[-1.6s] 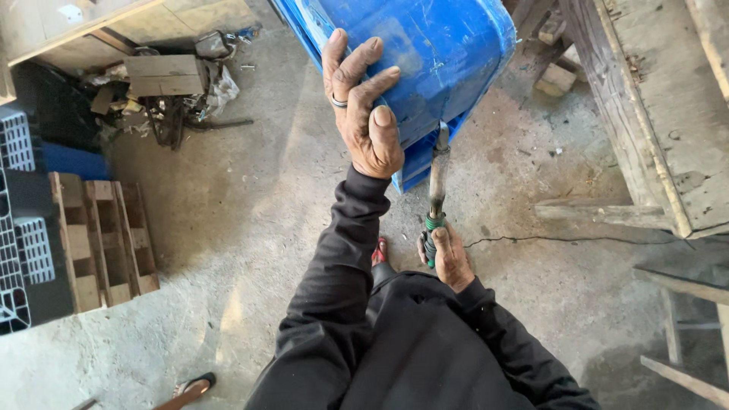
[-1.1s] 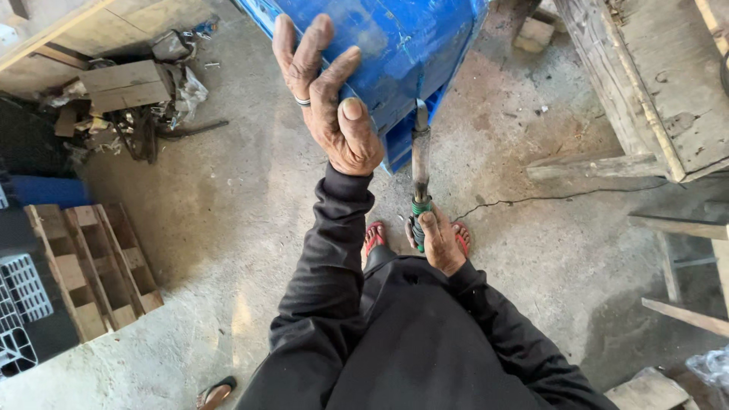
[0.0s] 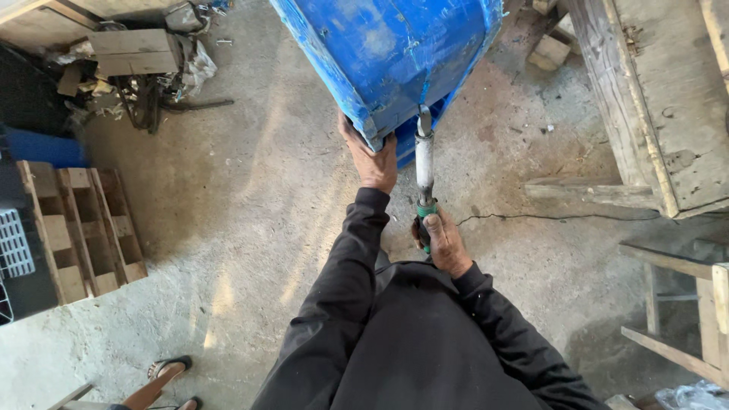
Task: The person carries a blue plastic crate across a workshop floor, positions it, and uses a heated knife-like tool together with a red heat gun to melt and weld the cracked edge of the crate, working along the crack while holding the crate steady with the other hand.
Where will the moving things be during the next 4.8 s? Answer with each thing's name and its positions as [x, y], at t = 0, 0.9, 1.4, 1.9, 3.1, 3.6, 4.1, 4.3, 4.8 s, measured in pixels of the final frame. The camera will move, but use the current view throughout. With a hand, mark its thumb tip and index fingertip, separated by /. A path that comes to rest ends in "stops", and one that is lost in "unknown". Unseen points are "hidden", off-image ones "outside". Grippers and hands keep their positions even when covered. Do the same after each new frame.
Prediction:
green-handled soldering iron: [425, 182] [434, 186] [428, 182] [426, 180] [431, 177] [430, 180] [443, 179] [441, 179] [434, 181]
right hand: [432, 217]/[417, 219] [443, 219]/[430, 230] [439, 218]/[426, 225] [436, 216]/[423, 218] [444, 211]/[432, 213] [444, 214]/[432, 213] [457, 211]/[447, 221] [456, 210]/[447, 221] [448, 215]/[436, 223]

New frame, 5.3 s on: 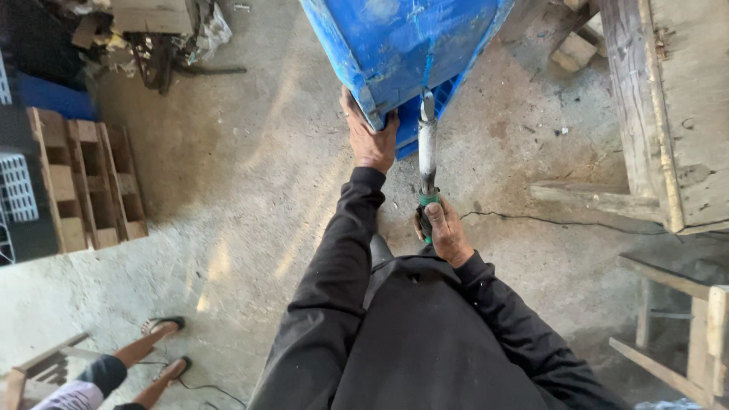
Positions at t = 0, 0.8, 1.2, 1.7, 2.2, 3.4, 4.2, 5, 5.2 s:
green-handled soldering iron: [427, 170] [398, 166] [394, 160] [391, 163] [394, 173] [398, 166] [397, 165] [437, 176] [441, 181]
left hand: [395, 113]/[344, 81] [381, 132]/[378, 116] [380, 130]/[372, 116] [382, 138]/[376, 120] [373, 127]/[370, 117] [364, 138]/[360, 124] [368, 142]/[361, 128] [386, 133]/[384, 127] [385, 133]/[388, 122]
right hand: [432, 206]/[420, 209] [400, 202]/[385, 201] [396, 193]/[383, 194] [396, 193]/[385, 194] [399, 207]/[385, 213] [407, 195]/[397, 199] [409, 196]/[396, 197] [452, 206]/[448, 210] [455, 212]/[451, 215]

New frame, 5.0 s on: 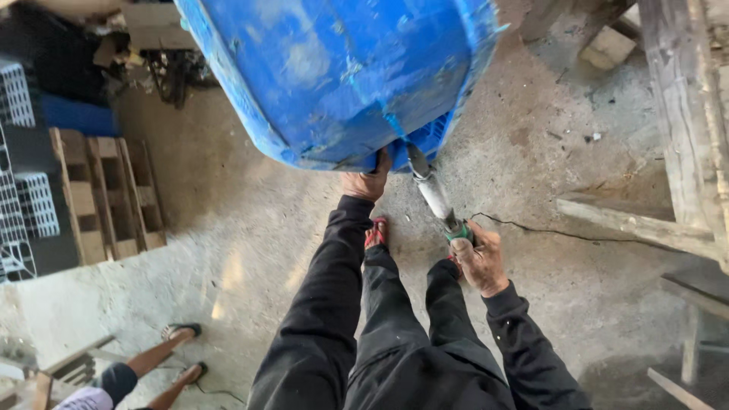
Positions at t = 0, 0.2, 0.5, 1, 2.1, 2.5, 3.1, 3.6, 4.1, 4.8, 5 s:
green-handled soldering iron: [440, 205] [445, 211] [437, 204] [437, 198] [424, 198] [425, 196] [425, 197] [427, 206] [425, 206] stops
left hand: [386, 154]/[384, 147] [386, 155]/[388, 143] [386, 149]/[388, 140] [386, 151]/[389, 138] [391, 150]/[391, 138] [392, 151]/[391, 137] [395, 158]/[392, 142] [390, 152]/[393, 141] [391, 153]/[388, 138] [392, 150]/[383, 136] [393, 146]/[375, 128]
right hand: [455, 241]/[453, 241] [459, 247]/[456, 247] [449, 239]/[445, 238] [446, 234]/[441, 232] [429, 238]/[422, 236] [428, 231]/[422, 228] [428, 229]/[423, 227] [432, 242]/[422, 242] [432, 243]/[424, 243] [424, 236]/[415, 236] [427, 241]/[416, 240]

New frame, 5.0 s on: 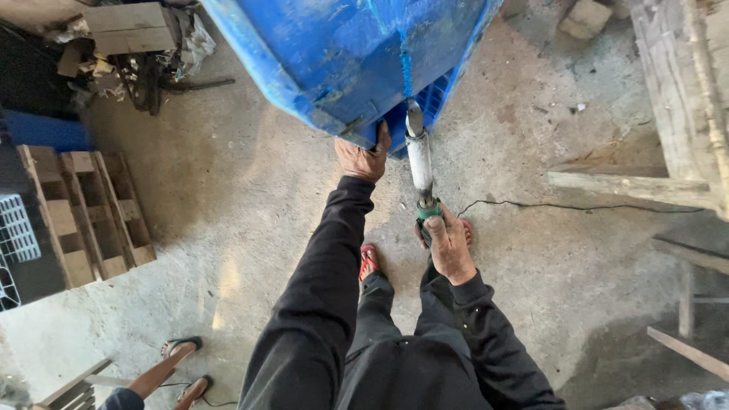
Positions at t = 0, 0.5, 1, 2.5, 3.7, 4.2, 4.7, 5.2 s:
green-handled soldering iron: [423, 180] [429, 174] [432, 171] [446, 167] [437, 164] [426, 170] [402, 182] [416, 175]
left hand: [387, 127]/[366, 111] [415, 221]/[422, 202] [438, 220]/[445, 204] [458, 213]/[467, 200] [444, 205]/[453, 192] [379, 187]/[361, 157] [365, 149]/[322, 103] [371, 146]/[323, 90]
right hand: [433, 218]/[420, 220] [440, 212]/[427, 209] [451, 211]/[434, 210] [469, 203]/[453, 204] [458, 198]/[441, 196] [442, 208]/[430, 205] [405, 221]/[397, 213] [424, 216]/[416, 210]

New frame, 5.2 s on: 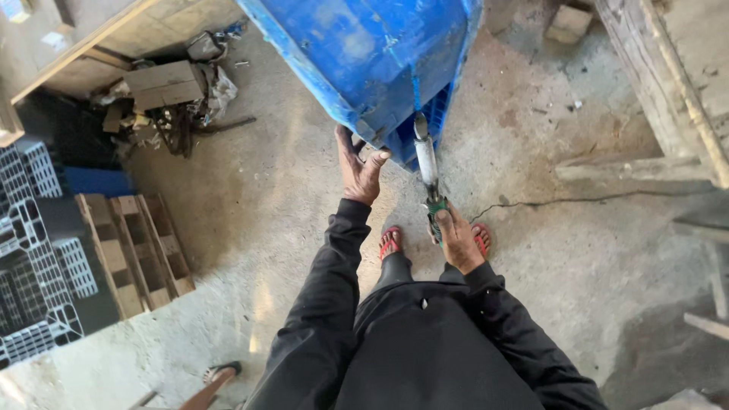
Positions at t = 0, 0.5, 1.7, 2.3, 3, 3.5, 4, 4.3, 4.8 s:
green-handled soldering iron: [429, 179] [463, 204] [425, 194] [427, 197] [431, 194] [435, 191] [434, 199] [437, 199] [439, 188]
left hand: [389, 155]/[342, 115] [355, 153]/[327, 114] [292, 83]/[325, 22] [291, 86]/[321, 24] [305, 80]/[336, 24] [296, 80]/[327, 24] stops
right hand: [440, 213]/[433, 210] [479, 245]/[467, 247] [438, 254]/[460, 207] [448, 264]/[466, 212] [444, 261]/[464, 212] [451, 261]/[473, 209] [452, 271]/[469, 214] [459, 271]/[478, 214] [456, 256]/[480, 206]

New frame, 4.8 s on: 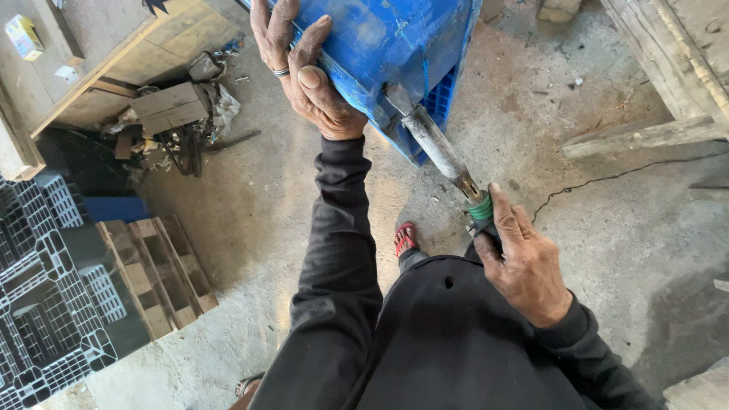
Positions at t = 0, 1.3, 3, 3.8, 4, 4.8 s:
green-handled soldering iron: [454, 171] [445, 177] [524, 180] outside outside outside
left hand: [307, 78]/[330, 21] [303, 79]/[319, 26] [316, 156]/[310, 139] outside outside outside
right hand: [479, 236]/[498, 182] [473, 238]/[482, 186] [552, 235]/[562, 196] outside outside outside

